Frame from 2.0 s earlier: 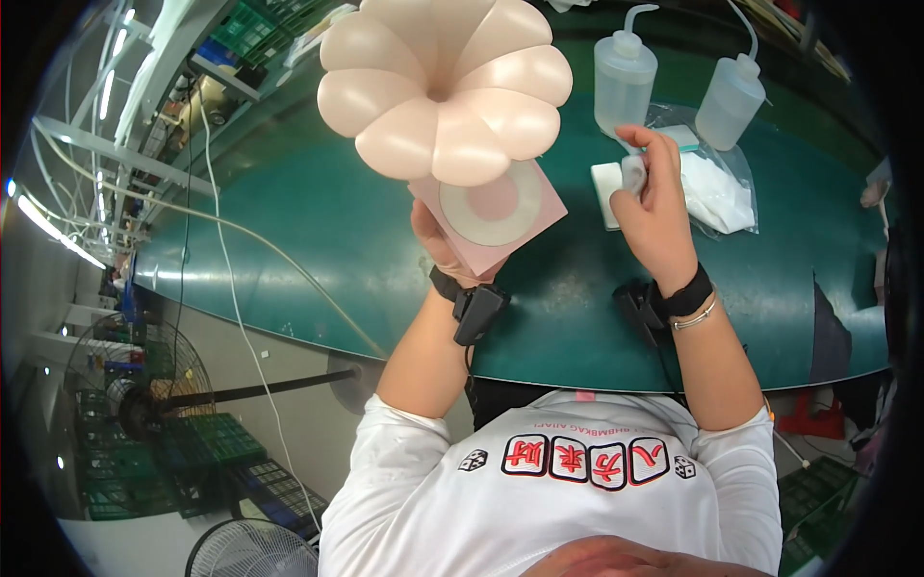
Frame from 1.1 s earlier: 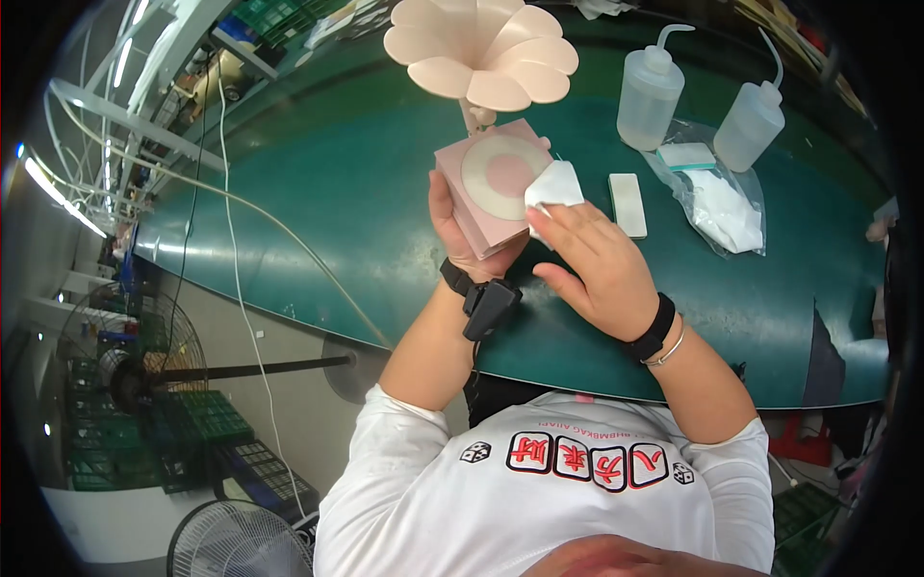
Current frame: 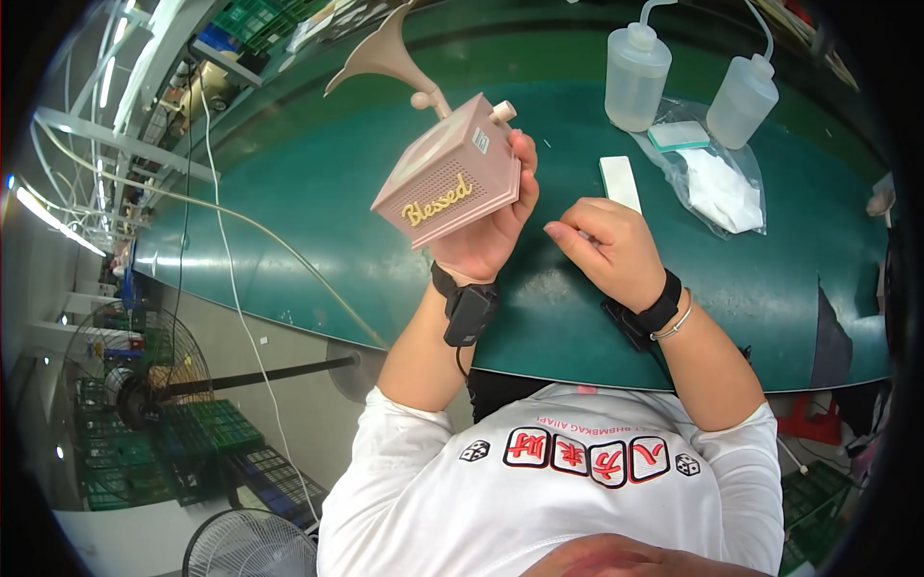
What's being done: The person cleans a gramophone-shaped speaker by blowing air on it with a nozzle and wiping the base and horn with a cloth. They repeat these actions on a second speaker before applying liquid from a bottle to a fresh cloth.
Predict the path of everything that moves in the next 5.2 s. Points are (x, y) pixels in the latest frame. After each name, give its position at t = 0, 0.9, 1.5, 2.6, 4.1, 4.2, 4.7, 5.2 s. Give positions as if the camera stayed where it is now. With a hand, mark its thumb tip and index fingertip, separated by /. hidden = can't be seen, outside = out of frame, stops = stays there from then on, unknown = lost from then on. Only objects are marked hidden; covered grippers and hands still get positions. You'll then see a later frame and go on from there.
pink gramophone-shaped speaker: (439, 151) (503, 205) hidden hidden hidden hidden hidden hidden
white wiping cloth: hidden (591, 313) hidden (814, 332) (564, 193) (565, 185) (569, 200) (574, 189)
left hand: (426, 155)/(483, 114) (457, 154)/(467, 120) (503, 162)/(547, 148) (534, 183)/(577, 160) (542, 163)/(535, 185) (538, 162)/(535, 179) (544, 163)/(539, 171) (558, 192)/(561, 183)
right hand: (556, 230)/(572, 233) (559, 236)/(527, 213) unknown

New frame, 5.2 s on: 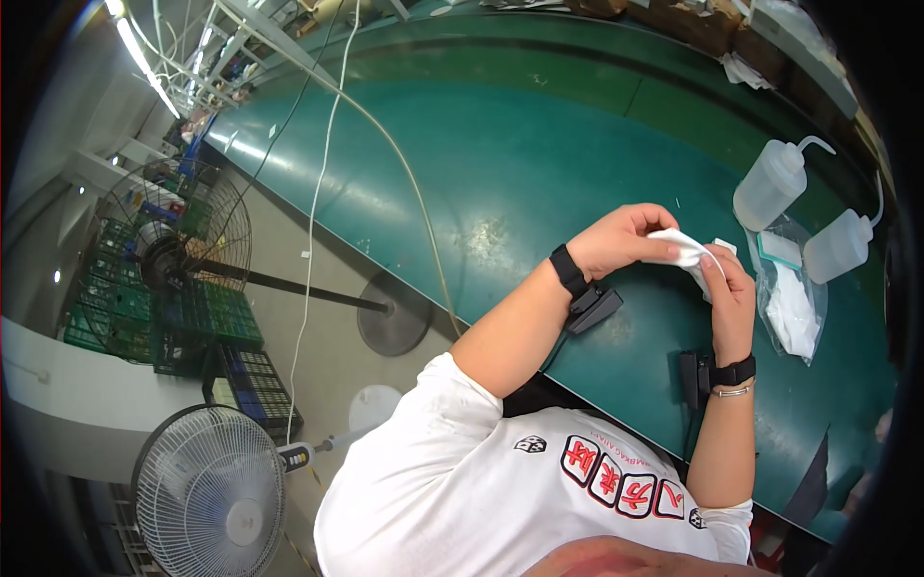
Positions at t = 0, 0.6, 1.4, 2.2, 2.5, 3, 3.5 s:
white wiping cloth: (689, 255) (678, 266) (690, 288) (713, 270) (701, 270) stops
left hand: (676, 251)/(681, 245) (679, 240)/(682, 229) (690, 257)/(691, 236) (693, 271)/(695, 257) (689, 261)/(686, 254) stops
right hand: (704, 259)/(697, 255) (678, 282)/(674, 275) (689, 284)/(679, 271) (710, 256)/(710, 249) (696, 260)/(696, 247) stops

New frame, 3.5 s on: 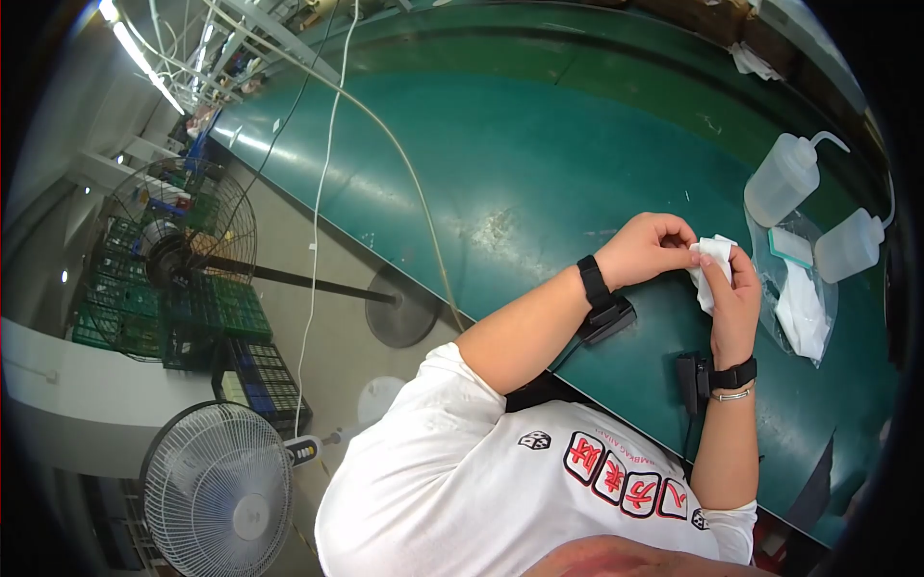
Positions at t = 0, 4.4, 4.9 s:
left hand: (699, 260)/(693, 254) (536, 400)/(681, 314) (678, 171)/(782, 112)

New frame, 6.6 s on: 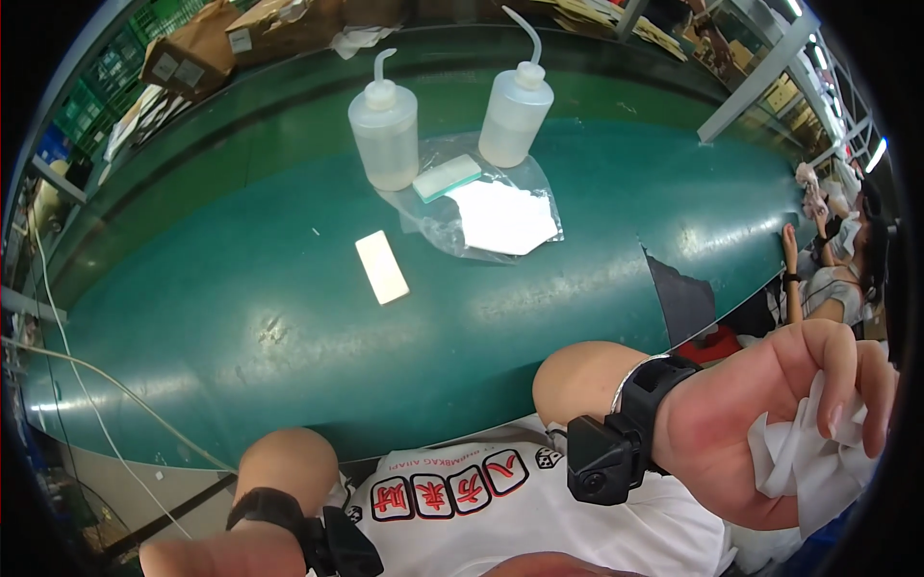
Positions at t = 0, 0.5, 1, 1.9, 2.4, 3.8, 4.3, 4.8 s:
white wiping cloth: (813, 456) (820, 461) (816, 450) hidden hidden hidden hidden (661, 104)

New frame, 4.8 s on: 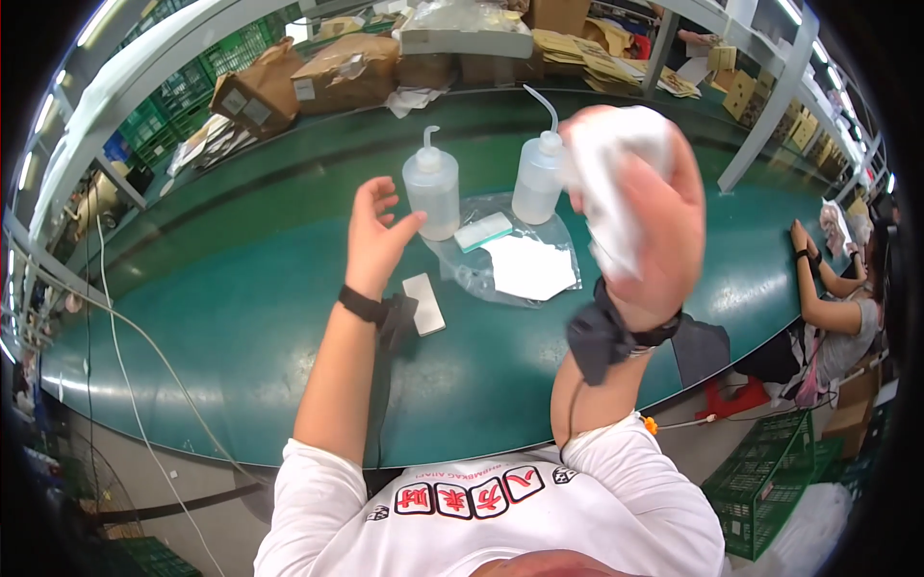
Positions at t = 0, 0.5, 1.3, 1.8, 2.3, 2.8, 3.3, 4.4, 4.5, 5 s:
white wiping cloth: (612, 173) (523, 130) (504, 138) (520, 132) (535, 124) stops
translucent squeeze bottle: (432, 193) (435, 192) (421, 207) (419, 205) (419, 197) (424, 200) (424, 200) (424, 199) (424, 199) (409, 201)
left hand: (422, 218)/(394, 184) (443, 217)/(408, 172) (447, 230)/(399, 184) (445, 225)/(408, 177) (438, 230)/(414, 173) (433, 230)/(415, 179) (435, 230)/(415, 179) (441, 232)/(417, 178) (441, 232)/(417, 178) (440, 217)/(394, 174)
right hand: (658, 177)/(616, 153) (511, 138)/(527, 112) (492, 157)/(511, 122) (521, 140)/(538, 115) (539, 138)/(549, 108) (537, 140)/(548, 110) (530, 143)/(539, 113) (526, 143)/(529, 121) (525, 143)/(527, 122) (527, 135)/(533, 109)

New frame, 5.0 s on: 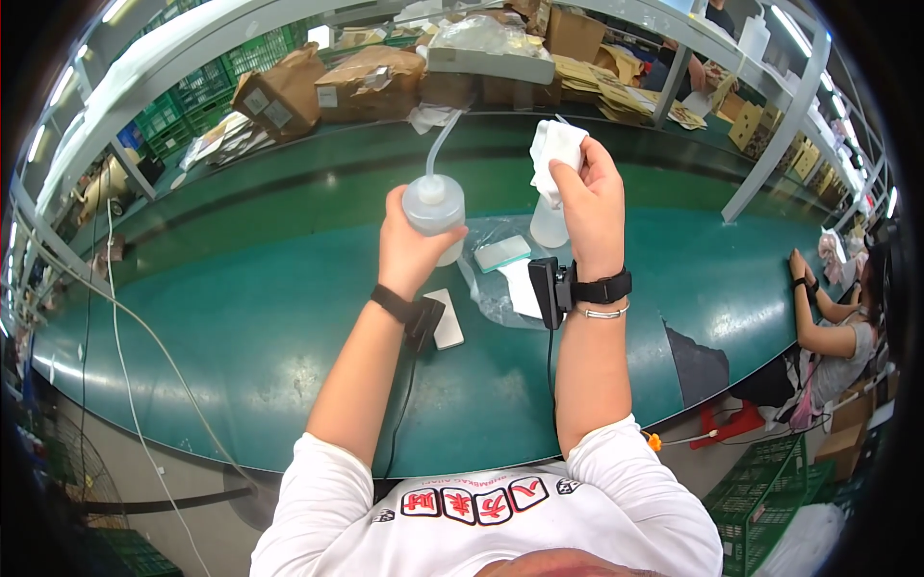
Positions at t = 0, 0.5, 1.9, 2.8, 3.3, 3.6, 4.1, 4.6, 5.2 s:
white wiping cloth: (556, 154) (552, 152) (544, 154) (538, 160) (537, 162) (547, 158) (548, 157) (532, 162) (536, 166)
translucent squeeze bottle: (435, 216) (436, 225) (478, 232) stops
white rectangular eraser block: (445, 319) (445, 319) (445, 319) (445, 319) (445, 319) (443, 320) (437, 293) (429, 263) (438, 261)
left hand: (462, 234)/(418, 189) (447, 259)/(426, 206) (481, 268)/(458, 218) (476, 275)/(455, 220) (446, 311)/(432, 265) (450, 325)/(449, 285) (435, 292)/(439, 261) (423, 288)/(412, 265) (451, 264)/(435, 239)
right hand: (553, 161)/(559, 136) (549, 158)/(556, 134) (545, 161)/(550, 136) (535, 165)/(541, 143) (538, 166)/(544, 146) (548, 163)/(550, 142) (551, 161)/(553, 140) (538, 166)/(543, 146) (539, 164)/(536, 146)

